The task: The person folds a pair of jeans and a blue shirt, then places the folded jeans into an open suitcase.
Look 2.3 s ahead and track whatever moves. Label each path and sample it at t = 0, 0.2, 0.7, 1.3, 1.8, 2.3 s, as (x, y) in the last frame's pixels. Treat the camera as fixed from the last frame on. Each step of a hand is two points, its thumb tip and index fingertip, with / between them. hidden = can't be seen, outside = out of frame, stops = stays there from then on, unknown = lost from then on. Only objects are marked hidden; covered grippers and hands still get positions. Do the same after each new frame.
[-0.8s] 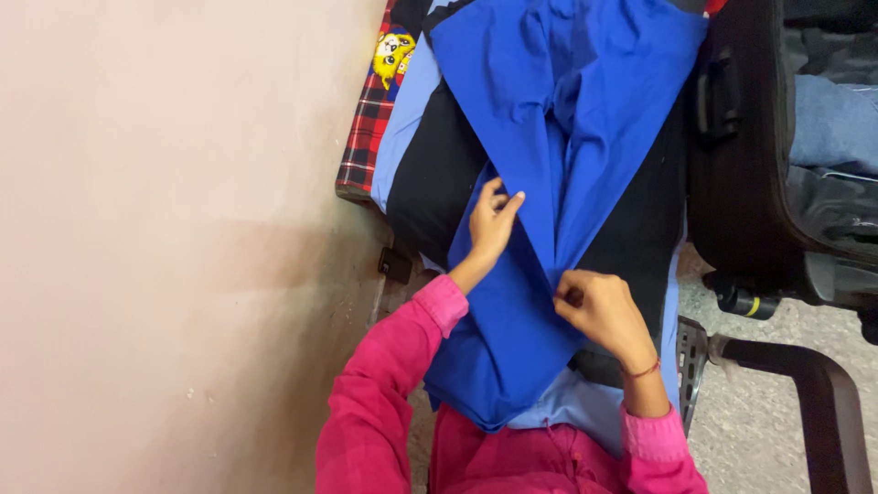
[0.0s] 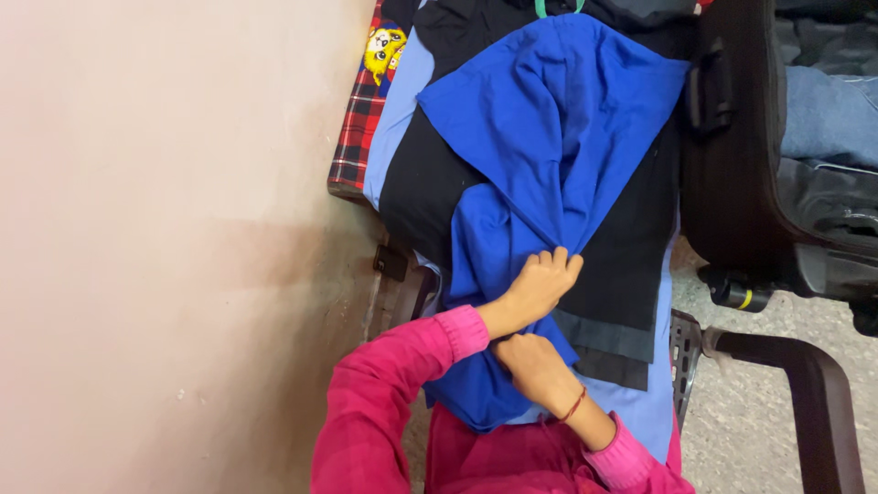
royal blue garment: (542, 199) (541, 198) (544, 198) (524, 207) (528, 212) (540, 230)
left hand: (556, 279)/(565, 265) (561, 268)/(566, 257) (578, 258)/(572, 255) (518, 246)/(513, 236) (530, 269)/(540, 256) (551, 300)/(560, 287)
right hand: (517, 365)/(510, 362) (515, 364)/(508, 359) (515, 360)/(506, 355) (520, 366)/(515, 364) (598, 226)/(578, 229) (703, 188)/(712, 177)

